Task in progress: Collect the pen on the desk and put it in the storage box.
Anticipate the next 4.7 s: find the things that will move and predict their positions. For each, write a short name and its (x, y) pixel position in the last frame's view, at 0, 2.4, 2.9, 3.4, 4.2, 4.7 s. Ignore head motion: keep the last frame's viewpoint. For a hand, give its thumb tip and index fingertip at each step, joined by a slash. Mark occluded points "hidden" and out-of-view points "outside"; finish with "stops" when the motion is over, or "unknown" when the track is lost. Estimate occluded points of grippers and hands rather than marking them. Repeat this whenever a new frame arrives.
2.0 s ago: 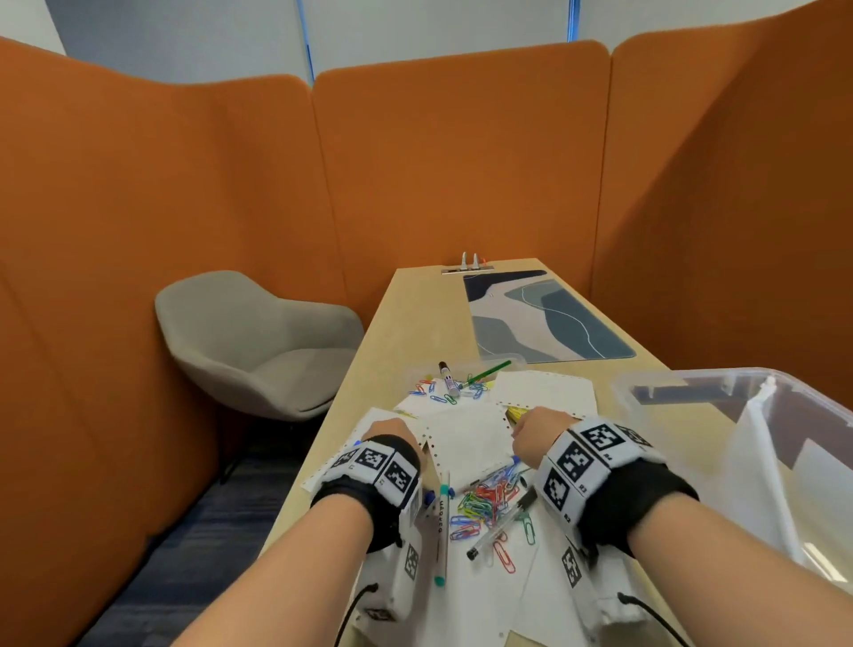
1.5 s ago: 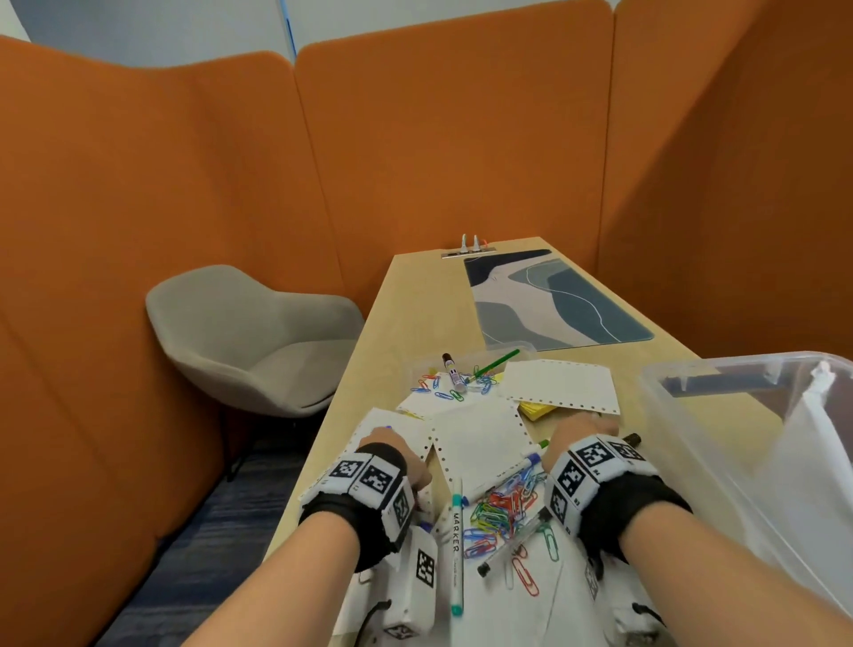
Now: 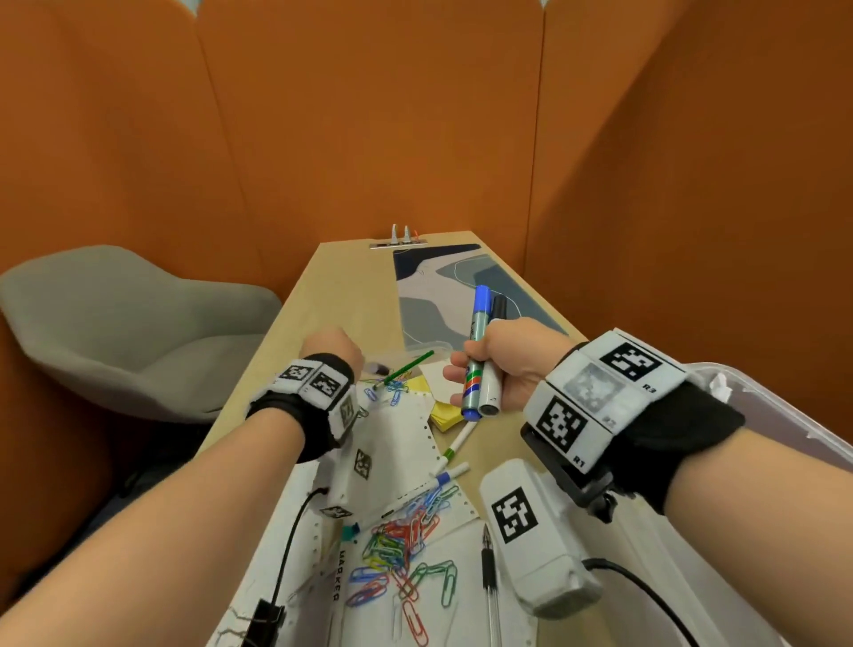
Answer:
thick blue-capped marker: (476, 352) (737, 588) (737, 588) hidden hidden hidden
white marker with black cap: (493, 360) (772, 575) (772, 575) hidden hidden hidden
black-capped marker with purple label: (373, 368) (766, 587) (766, 587) hidden hidden hidden
thin white and teal marker: (341, 580) (341, 580) (341, 580) (347, 512) (355, 424) (363, 414)
thin white and blue marker: (416, 492) (416, 492) (416, 492) (416, 492) (343, 423) (378, 401)
thin white and green marker: (456, 444) (456, 444) (456, 444) (456, 444) (441, 440) (430, 437)

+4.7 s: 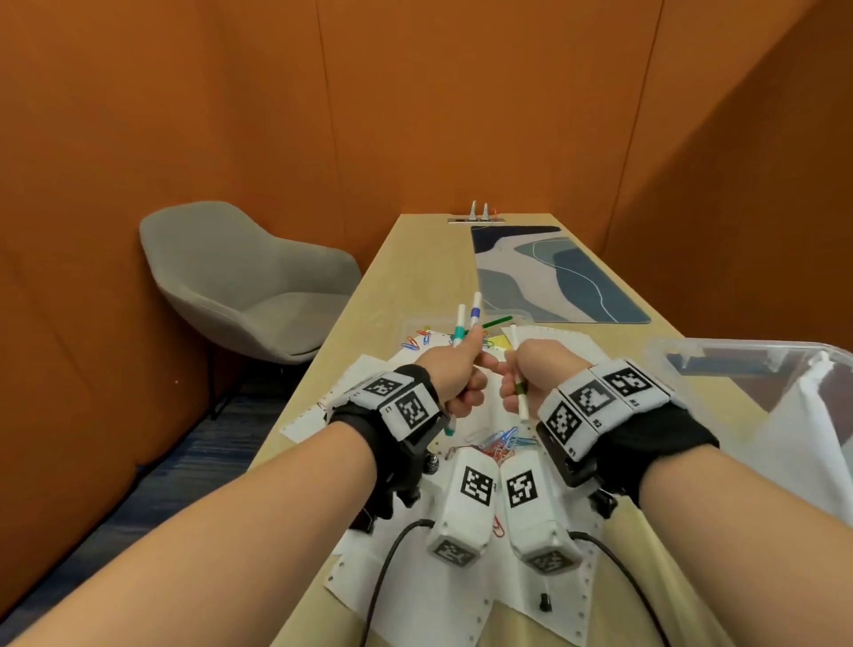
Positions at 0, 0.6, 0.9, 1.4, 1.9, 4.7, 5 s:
thin white and teal marker: (457, 350) (447, 364) (444, 357) (404, 412) (402, 343) hidden hidden
thin white and blue marker: (472, 340) (493, 370) (451, 355) (431, 344) (412, 334) hidden hidden
thin white and green marker: (518, 375) (504, 363) (461, 370) (439, 350) (420, 333) hidden hidden
clear black ballpoint pen: (545, 594) (545, 594) (545, 594) (556, 525) (433, 349) hidden hidden
left hand: (482, 323)/(492, 367) (470, 315)/(485, 364) (475, 329)/(483, 358) (462, 399)/(444, 419) (444, 324)/(449, 352) unknown
right hand: (504, 352)/(503, 366) (479, 356)/(479, 372) (477, 372)/(476, 402) (531, 499)/(552, 490) (479, 348)/(471, 348) unknown

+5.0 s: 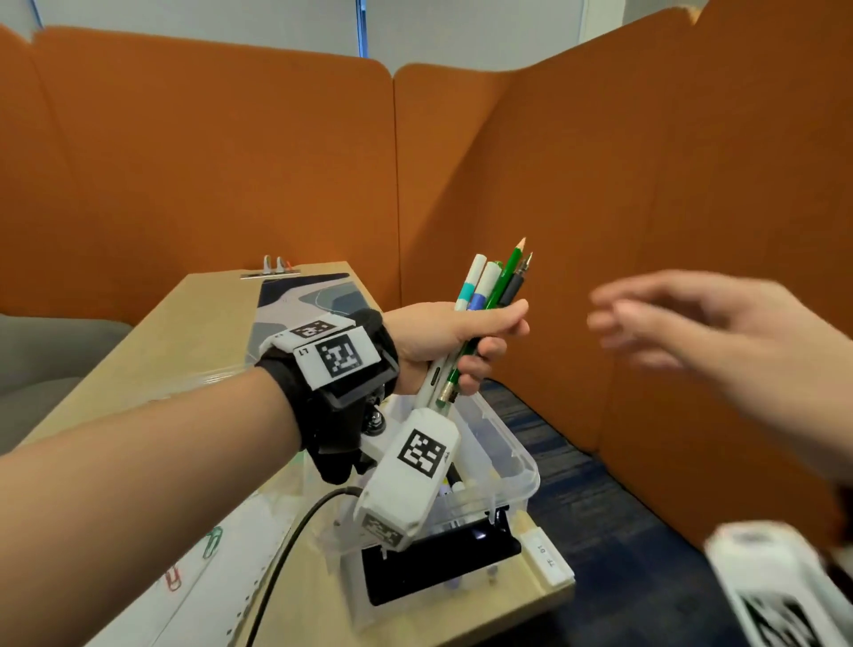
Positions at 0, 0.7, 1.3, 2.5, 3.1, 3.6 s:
thin white and teal marker: hidden (392, 341) (301, 336) (337, 315) (396, 317) (313, 308)
thin white and blue marker: hidden (405, 334) hidden hidden (404, 318) (322, 307)
thin white and green marker: hidden hidden (323, 269) (389, 495) stops
clear black ballpoint pen: hidden (424, 309) (295, 363) hidden hidden hidden
green pencil: hidden (414, 340) (319, 321) (351, 303) (412, 308) (333, 297)

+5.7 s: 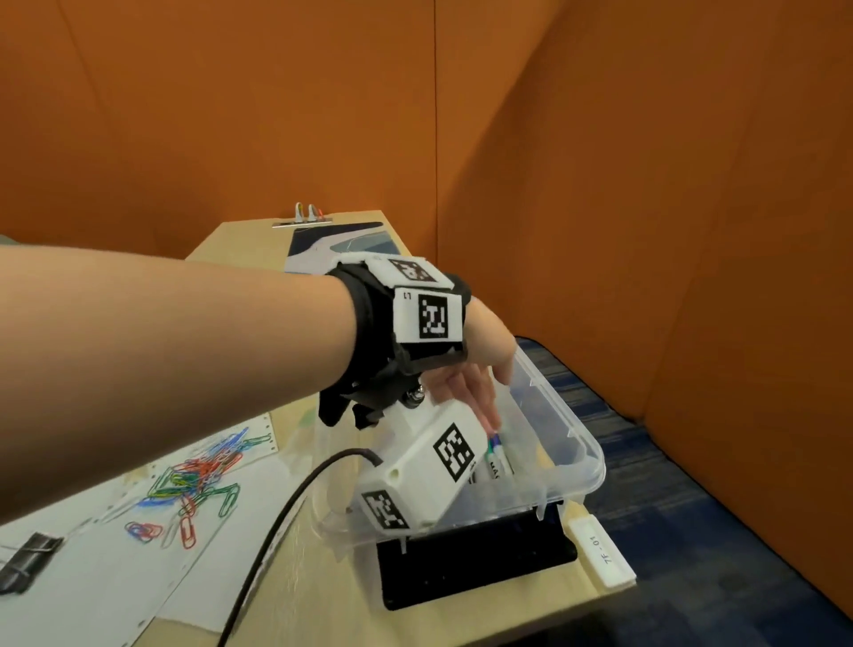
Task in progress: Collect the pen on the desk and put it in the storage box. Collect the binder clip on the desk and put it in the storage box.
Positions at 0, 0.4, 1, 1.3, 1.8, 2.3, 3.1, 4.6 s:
black binder clip: (29, 563) (29, 563) (29, 563) (54, 522) (113, 478) (90, 476) (145, 435) (178, 498)
black binder clip: hidden (16, 475) (16, 475) (16, 475) (16, 475) (16, 475) (16, 475) (85, 449)

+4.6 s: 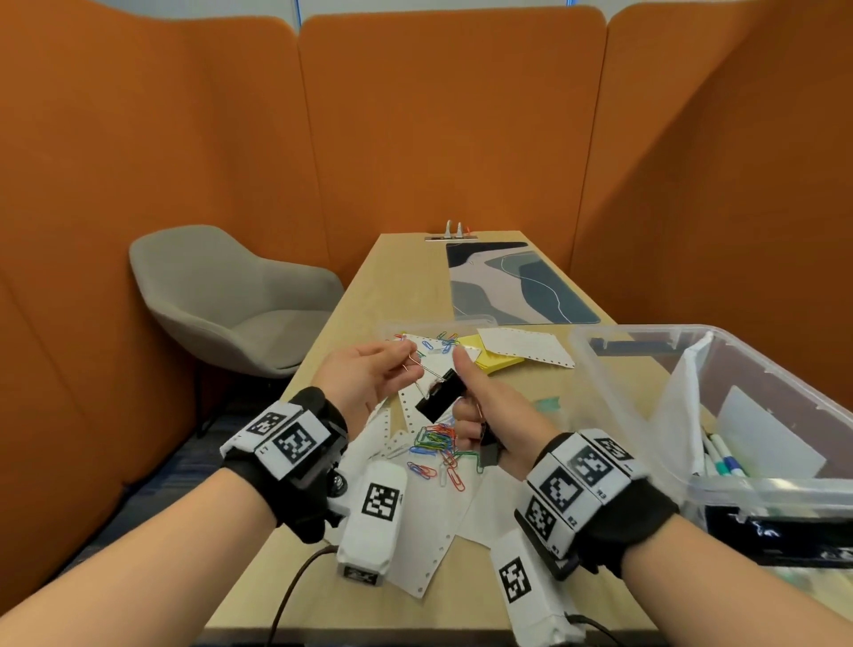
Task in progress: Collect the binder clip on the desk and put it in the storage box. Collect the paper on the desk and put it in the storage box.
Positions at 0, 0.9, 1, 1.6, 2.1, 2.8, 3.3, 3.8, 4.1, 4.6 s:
black binder clip: (488, 447) (470, 440) (460, 446) (463, 466) hidden hidden (629, 455) stops
black binder clip: (441, 396) (431, 433) (430, 463) (450, 474) hidden hidden (603, 496) hidden hidden hidden
left hand: (410, 343)/(418, 349) (436, 389)/(422, 392) (449, 406)/(437, 410) (473, 406)/(458, 438) unknown
right hand: (447, 352)/(450, 390) (466, 400)/(448, 388) (462, 421)/(439, 392) (451, 434)/(454, 357) unknown

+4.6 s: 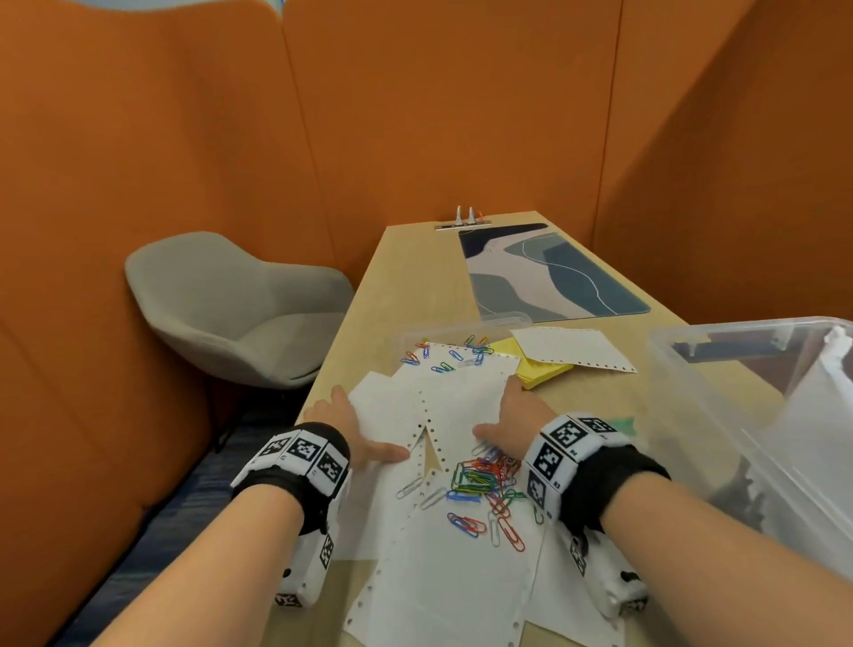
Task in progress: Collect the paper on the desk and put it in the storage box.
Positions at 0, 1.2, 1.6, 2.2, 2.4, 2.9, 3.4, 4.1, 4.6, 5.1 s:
white perforated paper sheet: (380, 414) (349, 354) (356, 339) (331, 348) (337, 353) (337, 364) (428, 369) (355, 321) (372, 351) (415, 373)
white perforated paper sheet: (464, 411) (372, 349) (369, 336) (346, 345) (353, 352) (355, 363) (440, 372) (374, 323) (391, 353) (430, 377)
white perforated paper sheet: (453, 360) (453, 360) (454, 360) (452, 354) (454, 356) (450, 354) (470, 343) (366, 314) (382, 342) (421, 359)
white perforated paper sheet: (573, 348) (573, 348) (573, 348) (573, 348) (573, 348) (573, 348) (573, 348) (559, 335) (545, 340) (426, 319)
left hand: (404, 455)/(339, 395) (359, 349)/(302, 291) (362, 352)/(344, 305) (345, 359)/(338, 326) (349, 363)/(345, 336) (345, 363)/(349, 340) (436, 369)/(421, 293) (369, 318)/(351, 280) (379, 356)/(382, 326) (424, 385)/(423, 336)
right hand: (479, 422)/(514, 382) (490, 429)/(463, 410) (492, 410)/(467, 389) (466, 399)/(445, 383) (470, 395)/(451, 363) (479, 365)/(469, 361) (490, 319)/(475, 309) (513, 375)/(523, 356) (541, 354)/(536, 351) (471, 312)/(457, 310)

